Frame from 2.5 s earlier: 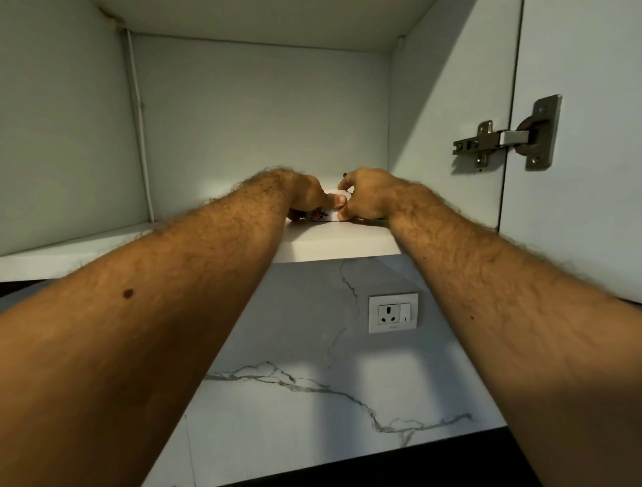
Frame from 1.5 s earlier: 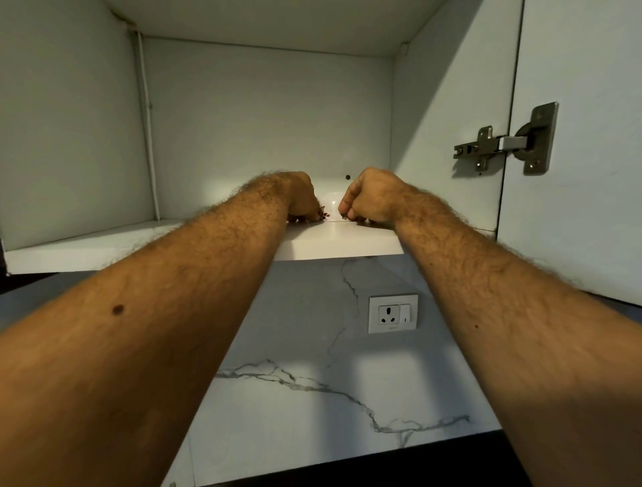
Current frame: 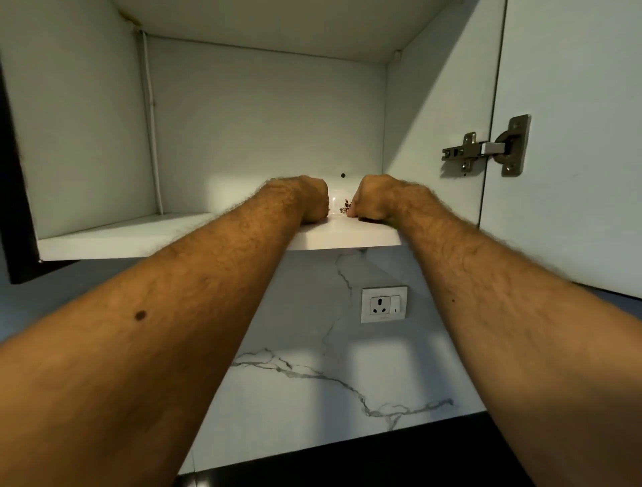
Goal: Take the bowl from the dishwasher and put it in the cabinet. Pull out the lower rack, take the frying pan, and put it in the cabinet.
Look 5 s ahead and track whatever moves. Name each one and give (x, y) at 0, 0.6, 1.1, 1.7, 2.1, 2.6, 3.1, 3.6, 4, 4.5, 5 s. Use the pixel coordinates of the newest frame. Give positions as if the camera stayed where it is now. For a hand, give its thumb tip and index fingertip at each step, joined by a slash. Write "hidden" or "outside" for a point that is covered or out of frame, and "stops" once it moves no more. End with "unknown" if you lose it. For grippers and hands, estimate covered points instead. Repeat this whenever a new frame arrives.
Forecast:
left hand: (316, 214)/(319, 214) (307, 205)/(314, 202) (383, 250)/(378, 239) unknown
right hand: (349, 214)/(358, 206) (371, 209)/(382, 207) (480, 260)/(481, 248) unknown

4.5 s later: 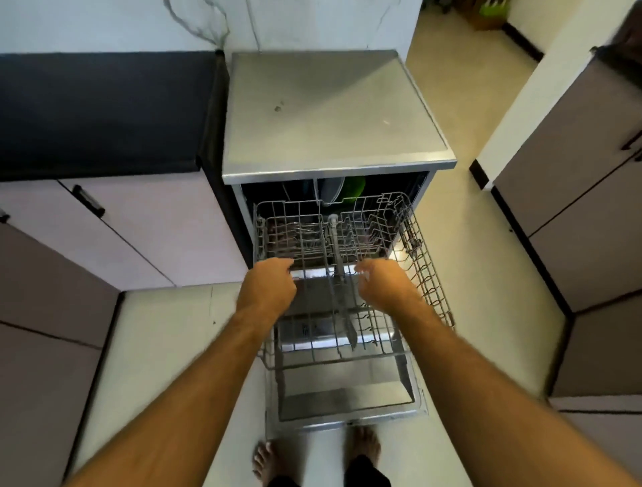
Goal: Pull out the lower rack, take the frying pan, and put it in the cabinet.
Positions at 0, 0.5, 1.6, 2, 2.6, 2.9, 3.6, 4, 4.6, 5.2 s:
upper wire dishwasher rack: (346, 276) (346, 276) (338, 264) (334, 248) (327, 215) (324, 209) (322, 193) (322, 188) (324, 200) (324, 200)
left hand: (282, 271)/(293, 262) (315, 341)/(327, 321) (320, 339)/(325, 331) (327, 318)/(330, 307) (312, 256)/(318, 249) (308, 241)/(314, 238) (304, 212)/(312, 206) (306, 214)/(314, 212) (316, 253)/(321, 233) (321, 257)/(319, 257)
right hand: (364, 282)/(354, 276) (364, 336)/(362, 337) (353, 336)/(344, 327) (348, 314)/(341, 307) (341, 251)/(336, 252) (337, 238)/(329, 237) (331, 207)/(326, 206) (341, 235)/(333, 211) (342, 254)/(338, 234) (340, 255)/(338, 255)

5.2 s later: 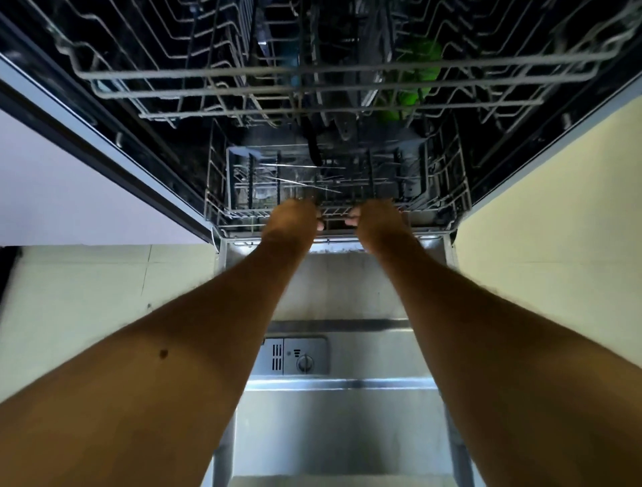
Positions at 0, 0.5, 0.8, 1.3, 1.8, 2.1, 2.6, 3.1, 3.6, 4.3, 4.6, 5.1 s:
lower wire dishwasher rack: (336, 161) (334, 197) (334, 221) (334, 268) (338, 308) (337, 322) (337, 323) (339, 356) (340, 360) stops
teal frying pan: (291, 68) (291, 68) (291, 68) (291, 68) (291, 68) (291, 68) (291, 68) (291, 68) (291, 68) (262, 252) (263, 249) (264, 259)
left hand: (316, 220)/(314, 218) (307, 266)/(311, 263) (308, 306)/(311, 301) (311, 367)/(316, 373) (313, 431)/(319, 425) (321, 455)/(320, 458) (324, 439)/(307, 474) outside outside (254, 350)/(259, 351) (256, 325)/(244, 325) (271, 345)/(218, 319)
right hand: (361, 219)/(356, 216) (355, 266)/(349, 266) (357, 306)/(352, 306) (365, 378)/(353, 374) (373, 441)/(352, 432) (366, 453)/(358, 457) (363, 434)/(367, 443) outside outside (290, 366)/(296, 357) (280, 354)/(285, 347) (297, 393)/(294, 367)

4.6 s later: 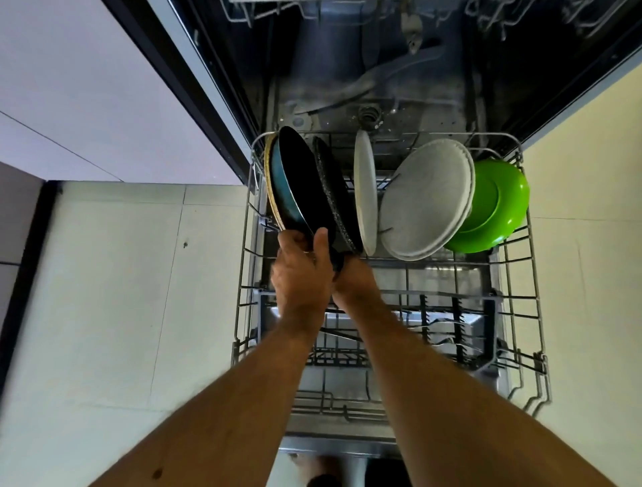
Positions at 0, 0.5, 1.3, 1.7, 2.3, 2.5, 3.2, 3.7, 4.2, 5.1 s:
left hand: (320, 228)/(304, 233) (347, 230)/(295, 209) unknown
right hand: (326, 274)/(330, 269) (348, 300)/(344, 280) outside unknown

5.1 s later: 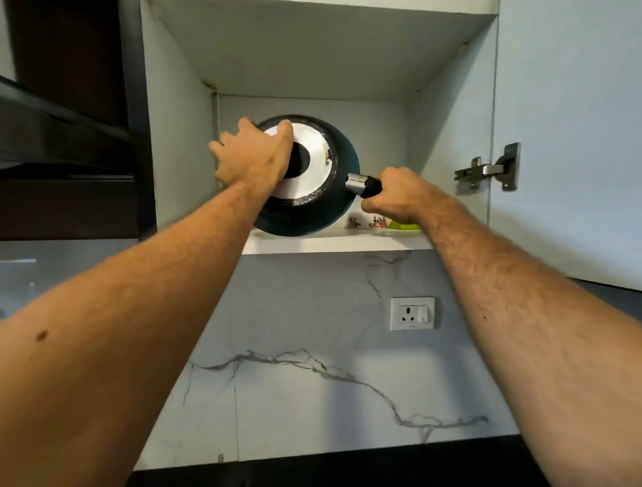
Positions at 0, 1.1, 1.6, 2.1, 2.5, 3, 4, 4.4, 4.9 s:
teal frying pan: (298, 176) (275, 217) (277, 220) (277, 220) (275, 221) (272, 221) (277, 221) (258, 223) (258, 223)
left hand: (282, 125)/(252, 133) (289, 193)/(258, 201) (302, 218)/(271, 210) (300, 217)/(271, 209) (298, 220)/(269, 208) (299, 219)/(268, 206) (302, 219)/(286, 197) (308, 210)/(311, 193) (299, 208)/(305, 196)
right hand: (366, 208)/(373, 203) (320, 221)/(331, 220) (321, 226)/(334, 223) (336, 221)/(334, 214) (338, 219)/(329, 212) (333, 222)/(325, 215) (334, 193)/(345, 211) (366, 190)/(376, 211) (374, 207)/(375, 216)

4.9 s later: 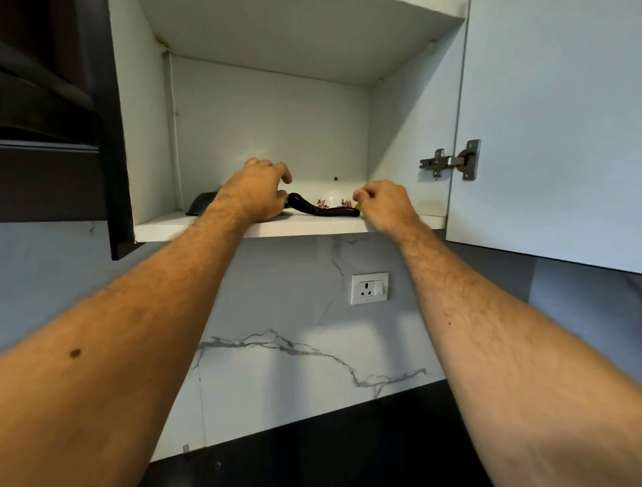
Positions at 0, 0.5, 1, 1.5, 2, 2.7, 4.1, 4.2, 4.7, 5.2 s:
brown cabinet door with white inner face: (552, 125) (552, 125) (552, 125) (552, 125) outside outside outside outside (336, 33) (323, 50)
left hand: (282, 190)/(286, 176) (322, 171)/(329, 148) (569, 131)/(573, 76) unknown
right hand: (357, 190)/(356, 198) (411, 187)/(410, 189) outside unknown

